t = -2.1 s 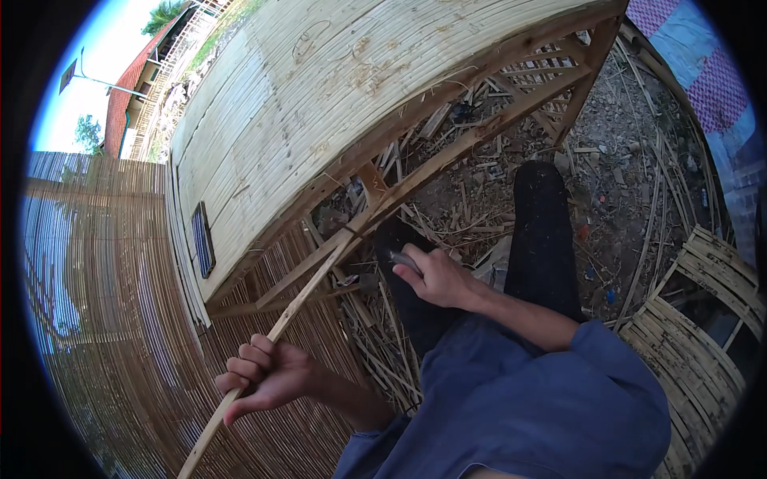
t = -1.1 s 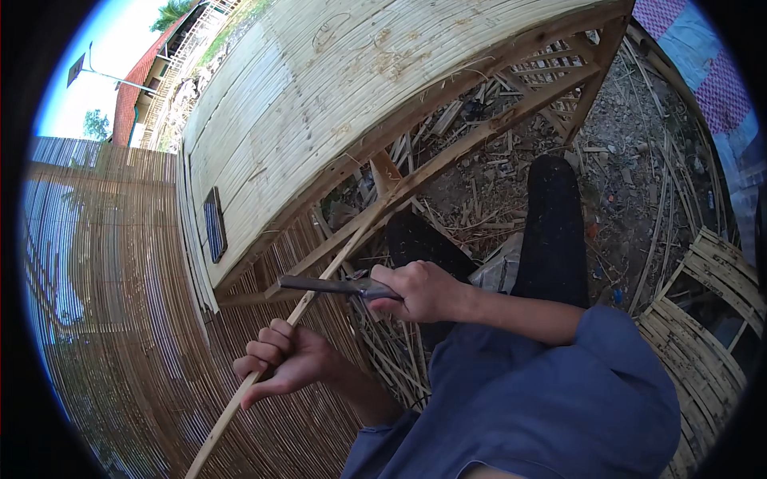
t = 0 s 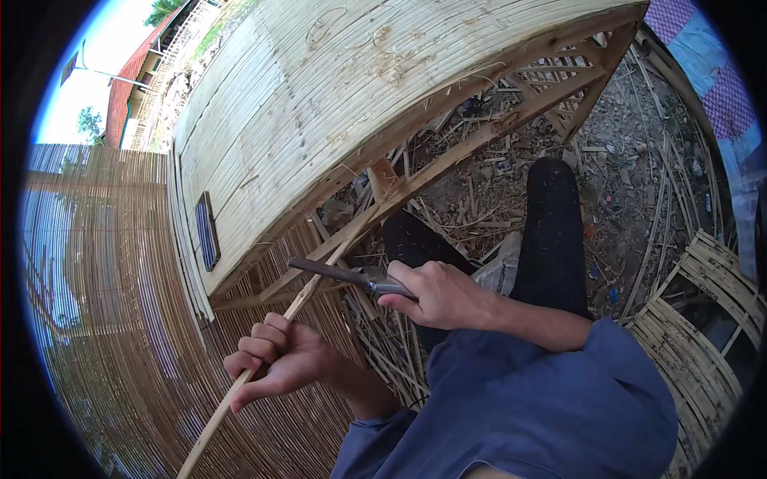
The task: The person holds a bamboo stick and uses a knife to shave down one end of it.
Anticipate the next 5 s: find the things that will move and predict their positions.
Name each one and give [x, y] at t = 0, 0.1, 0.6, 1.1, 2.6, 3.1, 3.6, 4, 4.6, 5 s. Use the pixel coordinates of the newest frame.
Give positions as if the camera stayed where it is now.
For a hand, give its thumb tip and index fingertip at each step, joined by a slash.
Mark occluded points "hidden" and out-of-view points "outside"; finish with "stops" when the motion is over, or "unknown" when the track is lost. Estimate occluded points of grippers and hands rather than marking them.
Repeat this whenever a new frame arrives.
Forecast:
long thin bamboo stick: [291, 314] [287, 317] [278, 323] [283, 329] [297, 341] [297, 341] [300, 337] [296, 331] [300, 328] [287, 335]
knife with metal handle: [363, 281] [361, 284] [352, 292] [351, 302] [341, 317] [360, 295] [386, 264] [370, 283] [427, 197] [446, 232]
left hand: [235, 407]/[256, 357] [229, 412]/[253, 366] [219, 420]/[239, 372] [222, 429]/[243, 381] [246, 437]/[264, 391] [245, 441]/[263, 393] [246, 440]/[262, 392] [240, 434]/[257, 389] [251, 436]/[267, 387] [236, 422]/[253, 378]
right hand: [385, 296]/[406, 280] [382, 300]/[402, 283] [374, 311]/[394, 292] [373, 318]/[393, 299] [369, 326]/[392, 300] [386, 289]/[406, 273] [403, 261]/[420, 249] [397, 285]/[413, 267] [423, 215]/[436, 221] [445, 240]/[456, 240]

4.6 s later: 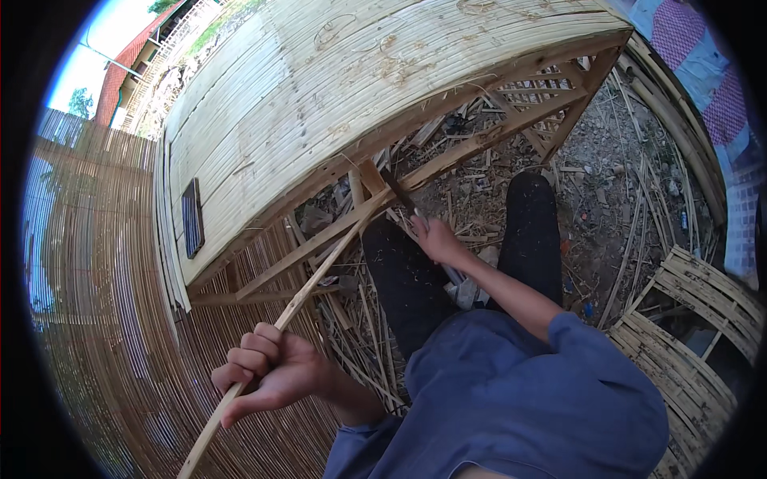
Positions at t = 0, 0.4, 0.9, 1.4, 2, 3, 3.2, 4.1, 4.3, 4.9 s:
long thin bamboo stick: [286, 316] [272, 323] [225, 258] [236, 241] [278, 301] [261, 300] [259, 288] [268, 309] [274, 314] [266, 303]
knife with metal handle: [410, 207] [426, 242] [449, 255] [438, 246] [359, 272] [397, 260] [390, 255] [368, 259] [341, 275] [387, 230]
left hand: [229, 428]/[249, 376] [213, 414]/[233, 368] [134, 321]/[183, 281] [127, 302]/[176, 245] [190, 395]/[230, 349] [181, 384]/[212, 337] [176, 378]/[210, 330] [192, 407]/[224, 363] [198, 413]/[232, 370] [193, 401]/[224, 360]
right hand: [405, 224]/[417, 231] [426, 248]/[436, 250] [454, 267]/[456, 267] [441, 256]/[439, 258] [373, 283]/[375, 271] [402, 264]/[405, 262] [398, 262]/[401, 261] [379, 269]/[386, 266] [370, 277]/[383, 272] [378, 251]/[394, 254]

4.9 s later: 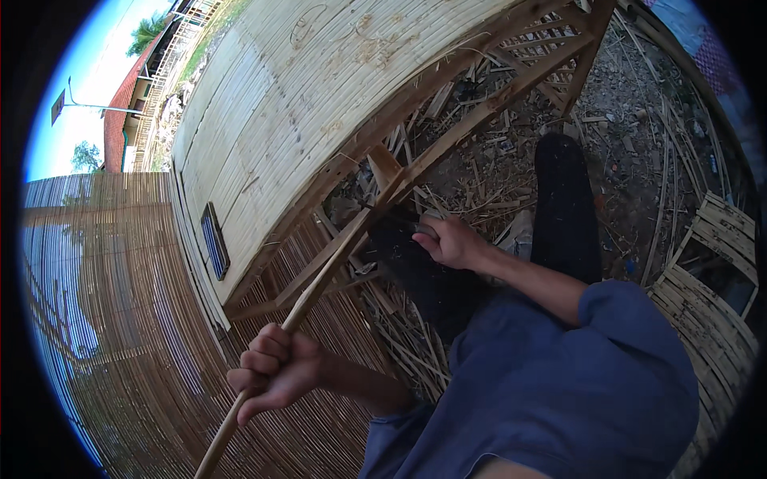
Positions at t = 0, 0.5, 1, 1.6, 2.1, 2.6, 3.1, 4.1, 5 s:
long thin bamboo stick: [294, 321] [303, 331] [302, 332] [303, 331] [258, 319] [157, 212] [208, 156] [205, 146] [204, 173]
knife with metal handle: [410, 224] [394, 249] [401, 236] [439, 211] [485, 235] [515, 220] [510, 227] [506, 224] [503, 225]
left hand: [236, 424]/[260, 383] [248, 434]/[271, 389] [248, 434]/[272, 391] [243, 424]/[267, 386] [206, 388]/[233, 353] [136, 230]/[189, 203] [129, 148]/[191, 140] [74, 130]/[95, 123] [94, 159]/[117, 126]
right hand: [404, 248]/[422, 246] [402, 264]/[418, 251] [405, 249]/[417, 240] [426, 204]/[443, 214] [480, 238]/[488, 243] [508, 211]/[510, 227] [499, 217]/[505, 230] [495, 216]/[501, 227] [493, 219]/[501, 231]

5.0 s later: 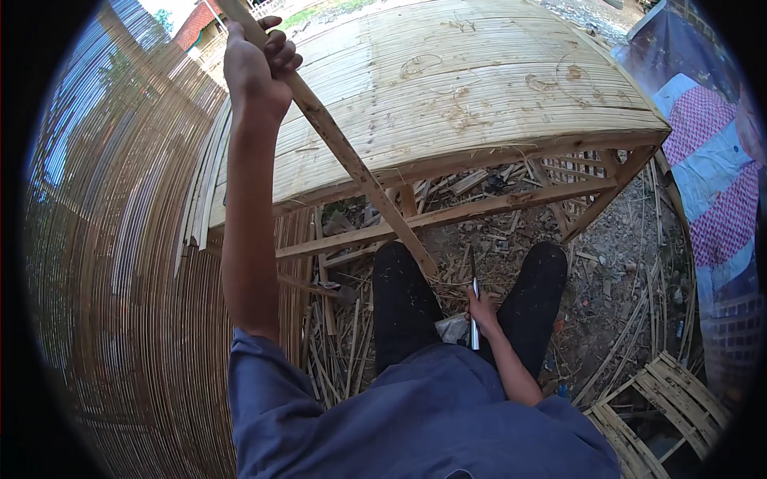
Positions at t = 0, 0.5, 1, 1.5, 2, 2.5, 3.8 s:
long thin bamboo stick: [307, 103] [291, 170] [288, 178] [286, 182] [289, 173] [292, 157] [293, 192]
knife with metal handle: [475, 292] [470, 291] [471, 291] [474, 294] [472, 293] [470, 293] [430, 271]
left hand: [242, 21]/[276, 17] [189, 123]/[219, 122] [189, 161]/[211, 173] [215, 157]/[238, 162] [208, 147]/[237, 144] [217, 123]/[247, 128] [176, 201]/[230, 183]
right hand: [469, 283]/[471, 297] [466, 285]/[467, 299] [464, 285]/[466, 297] [466, 287]/[467, 299] [465, 288]/[466, 300] [465, 289]/[466, 300] [429, 279]/[430, 286]

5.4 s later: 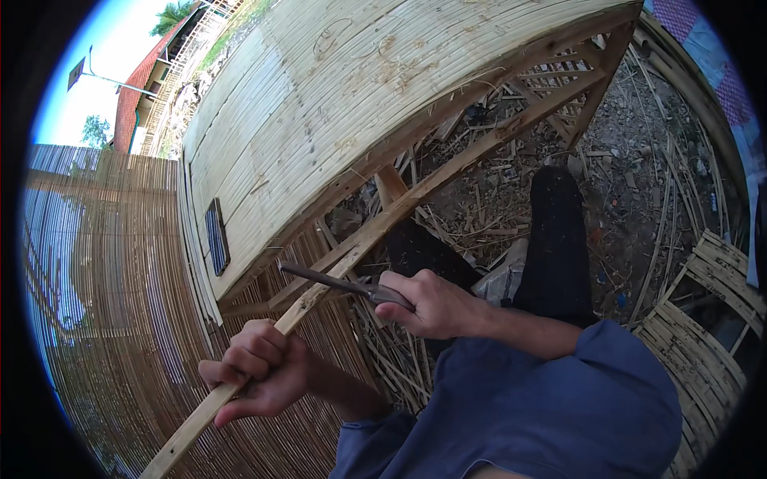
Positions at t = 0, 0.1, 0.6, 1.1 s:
knife with metal handle: [363, 290] [388, 273] [443, 223] [383, 270]
right hand: [382, 299]/[402, 290] [391, 284]/[408, 273] [436, 231]/[444, 236] [400, 286]/[418, 277]

